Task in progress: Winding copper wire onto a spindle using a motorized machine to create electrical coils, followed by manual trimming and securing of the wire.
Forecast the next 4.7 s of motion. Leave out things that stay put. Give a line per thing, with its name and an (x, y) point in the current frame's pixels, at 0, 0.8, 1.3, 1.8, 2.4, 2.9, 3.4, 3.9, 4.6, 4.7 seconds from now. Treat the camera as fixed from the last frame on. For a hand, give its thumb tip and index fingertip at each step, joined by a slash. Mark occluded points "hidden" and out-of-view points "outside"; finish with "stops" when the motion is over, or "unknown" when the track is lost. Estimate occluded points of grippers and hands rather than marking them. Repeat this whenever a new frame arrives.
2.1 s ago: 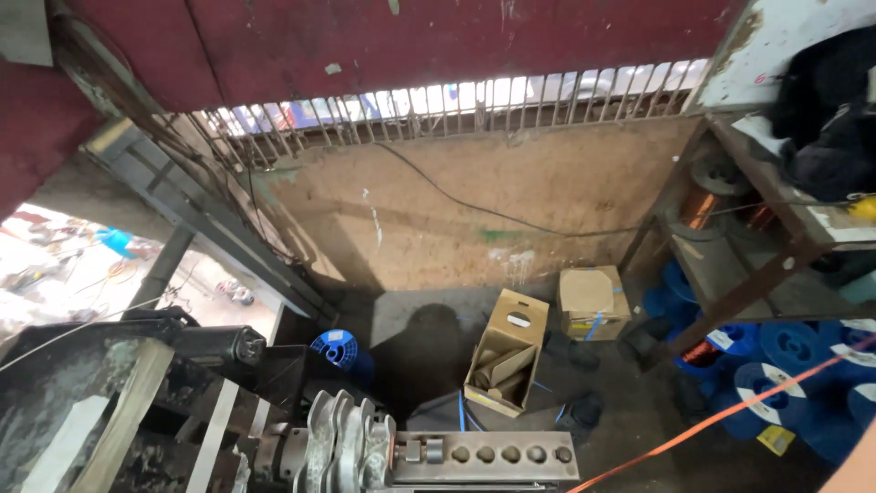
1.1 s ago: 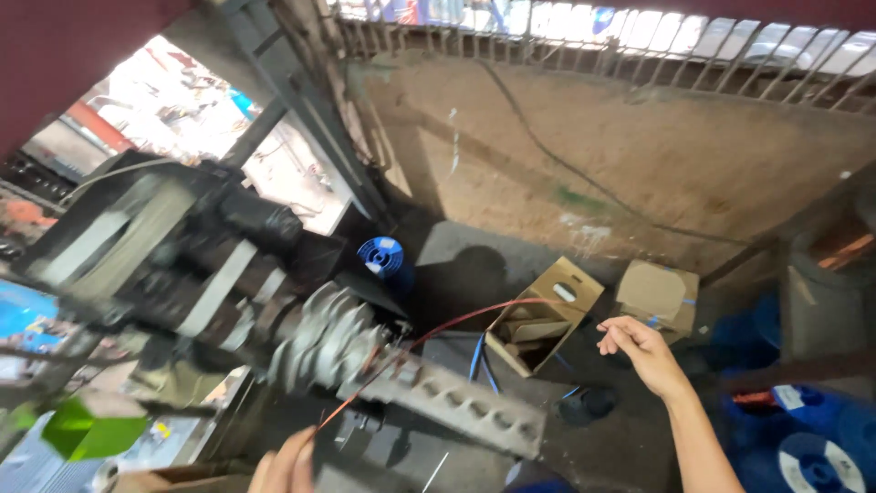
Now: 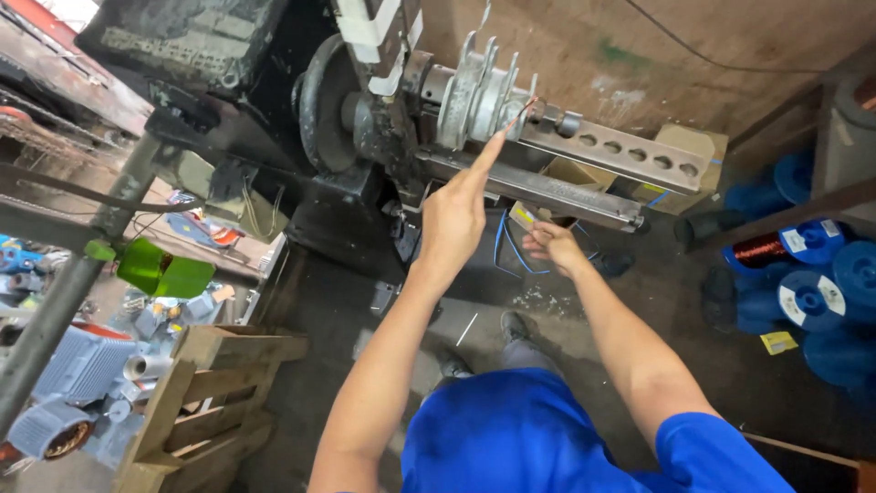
copper wire: (515, 130) (499, 165) (494, 174) (495, 173) (493, 184) (491, 186) (492, 187) (492, 189) (508, 142) (506, 128)
left hand: (479, 177)/(497, 138) (467, 223)/(484, 185) (462, 222)/(480, 192) (463, 222)/(480, 191) (461, 223)/(475, 199) (455, 224)/(471, 200) (454, 231)/(470, 207) (451, 237)/(465, 214) (481, 187)/(473, 149) (488, 171)/(491, 133)
right hand: (533, 230)/(530, 224) (513, 213)/(508, 209) (499, 224)/(494, 220) (496, 222)/(491, 221) (490, 230)/(485, 228) (490, 230)/(486, 228) (492, 216)/(488, 214) stops

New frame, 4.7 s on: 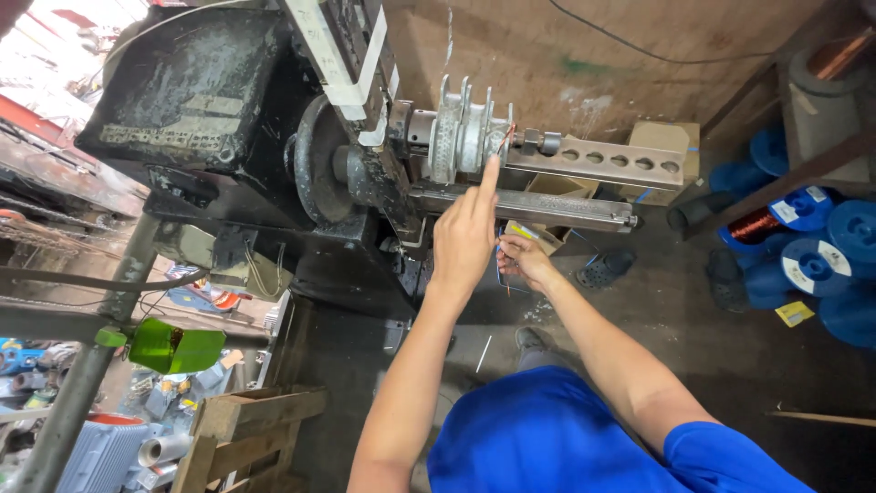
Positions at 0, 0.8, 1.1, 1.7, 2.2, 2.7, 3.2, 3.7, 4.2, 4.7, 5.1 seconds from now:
copper wire: (500, 155) (563, 193) (551, 176) (535, 163) (530, 171) (527, 159) (527, 171) (534, 174) (535, 145) stops
left hand: (495, 200)/(493, 165) (495, 189)/(497, 150) (490, 187)/(498, 151) (483, 190)/(500, 152) (487, 188)/(499, 151) (506, 189)/(496, 150) (496, 181)/(497, 148) (495, 166)/(496, 142) (497, 180)/(499, 151) (539, 174)/(496, 149) (539, 170)/(496, 147)
right hand: (499, 243)/(496, 238) (650, 219)/(644, 214) (607, 189)/(623, 187) (547, 158)/(548, 165) (550, 208)/(549, 203) (553, 145)/(562, 143) (533, 230)/(537, 234) (559, 249)/(554, 246) (549, 165)/(551, 164) (544, 131)/(547, 132) (549, 128)/(547, 120)

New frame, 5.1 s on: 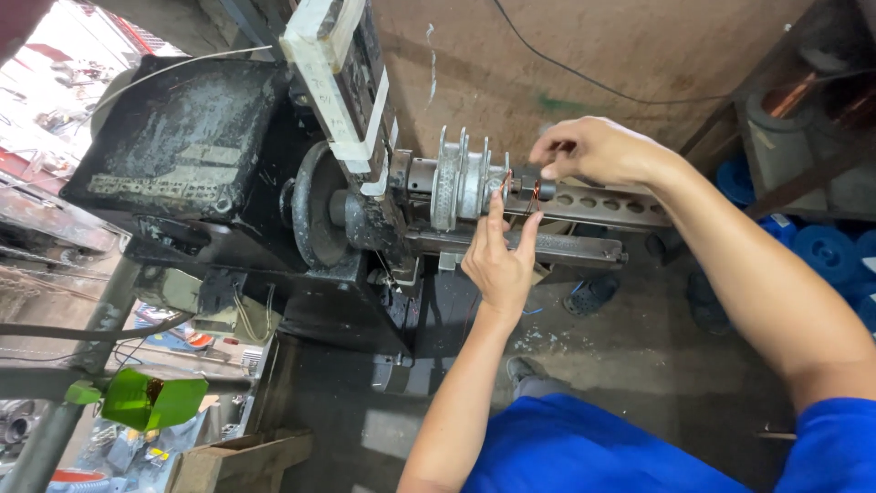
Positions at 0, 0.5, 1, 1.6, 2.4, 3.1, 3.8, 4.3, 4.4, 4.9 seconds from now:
copper wire: (535, 196) (534, 199) (532, 194) (495, 244) (483, 309) (473, 367) (470, 386) (460, 369) (465, 366) (478, 358)
left hand: (539, 217)/(497, 195) (540, 216)/(497, 195) (541, 218)/(498, 195) (473, 322)/(481, 313) (463, 389)/(471, 390) (321, 362)/(330, 357) (284, 354)/(256, 348) (414, 432)/(417, 428) (436, 473)/(435, 479) outside
right hand: (547, 177)/(544, 169) (537, 200)/(535, 169) (539, 200)/(539, 170) (545, 205)/(543, 183) (488, 303)/(476, 306) (480, 346)/(471, 345) (479, 357)/(470, 353) (459, 372)/(450, 371) (457, 375)/(447, 377) (469, 375)/(460, 380)

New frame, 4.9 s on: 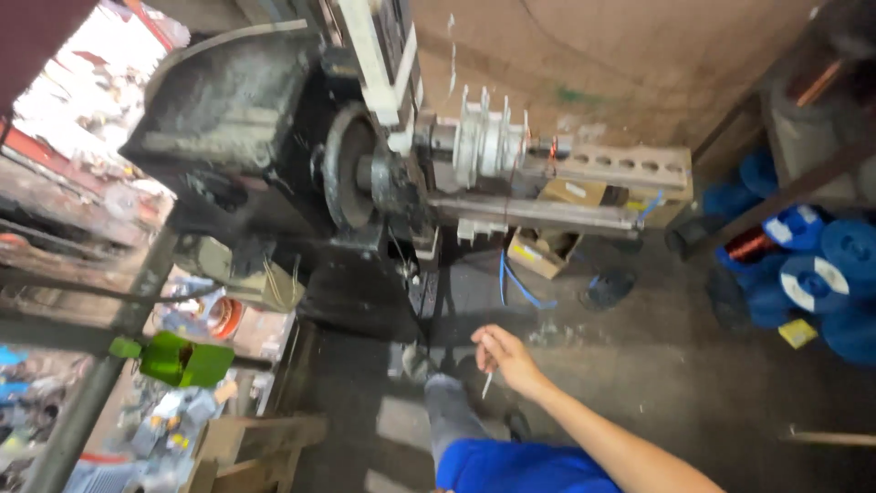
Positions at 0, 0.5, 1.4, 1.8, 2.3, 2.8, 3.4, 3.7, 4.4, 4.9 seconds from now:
copper wire: (493, 322) (497, 302) (511, 269) (507, 264) (507, 261) (510, 222) (512, 221) (509, 254) (512, 192) (519, 177)
thin white sleeve tube: hidden hidden hidden hidden hidden (479, 471) (483, 448) (493, 434) (495, 328) (500, 314)
left hand: (459, 470)/(458, 477) (495, 377)/(503, 384) (498, 354)/(511, 353) (495, 354)/(505, 366) (494, 351)/(502, 361) (501, 351)/(498, 363) (501, 320)/(502, 335) (510, 293)/(509, 306) (495, 356)/(502, 372) (497, 349)/(505, 363)
right hand: (484, 336)/(475, 343) (490, 329)/(481, 335) (502, 298)/(491, 306) (501, 304)/(489, 310) (497, 301)/(487, 307) (499, 298)/(488, 305) (499, 390)/(492, 380) (488, 396)/(487, 413) (490, 319)/(486, 334) (494, 316)/(489, 329)

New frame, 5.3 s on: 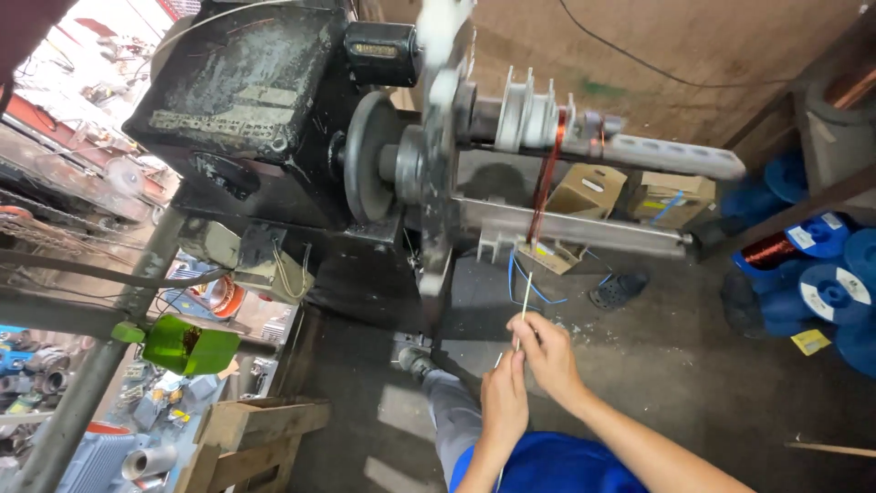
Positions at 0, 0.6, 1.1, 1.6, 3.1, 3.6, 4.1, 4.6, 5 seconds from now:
thin white sleeve tube: (520, 329) (524, 326) (524, 322) (522, 332) (515, 337) (523, 326) (525, 318) (520, 312) (521, 303)
left hand: (516, 355)/(522, 363) (519, 348)/(533, 359) (519, 349)/(533, 365) (519, 344)/(530, 371) (514, 351)/(521, 379) (516, 344)/(520, 374) (518, 343)/(526, 369) (513, 344)/(525, 361) (515, 337)/(528, 356)

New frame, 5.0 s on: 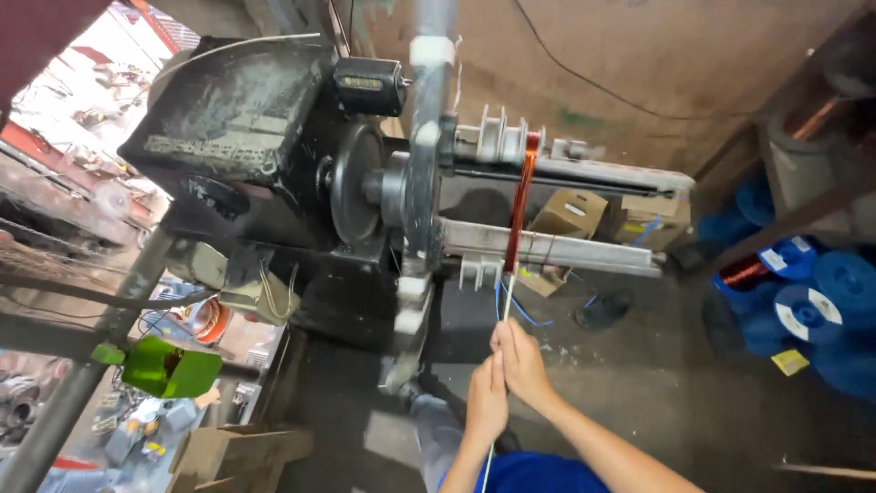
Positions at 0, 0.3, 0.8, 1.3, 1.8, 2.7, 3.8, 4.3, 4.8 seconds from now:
thin white sleeve tube: (504, 329) (501, 342) (507, 337) (498, 344) (506, 336) (503, 345) (500, 383) (480, 395) (479, 392)
metal coil winding frame with stepped spindle: (495, 151) (495, 151) (495, 151) (495, 151) (495, 151) (495, 151) (491, 205) (494, 161) (501, 161)
left hand: (499, 363)/(512, 382) (497, 367)/(511, 385) (498, 369)/(510, 387) (495, 366)/(509, 378) (495, 367)/(509, 380) (499, 373)/(513, 391) (410, 341)/(363, 316) (434, 320)/(417, 294) (498, 188)/(510, 182)
right hand: (502, 334)/(496, 355) (501, 338)/(495, 360) (500, 340)/(497, 363) (499, 338)/(495, 359) (501, 337)/(496, 359) (501, 344)/(498, 367) (504, 333)/(501, 353) (477, 375)/(471, 374) (477, 367)/(466, 362)

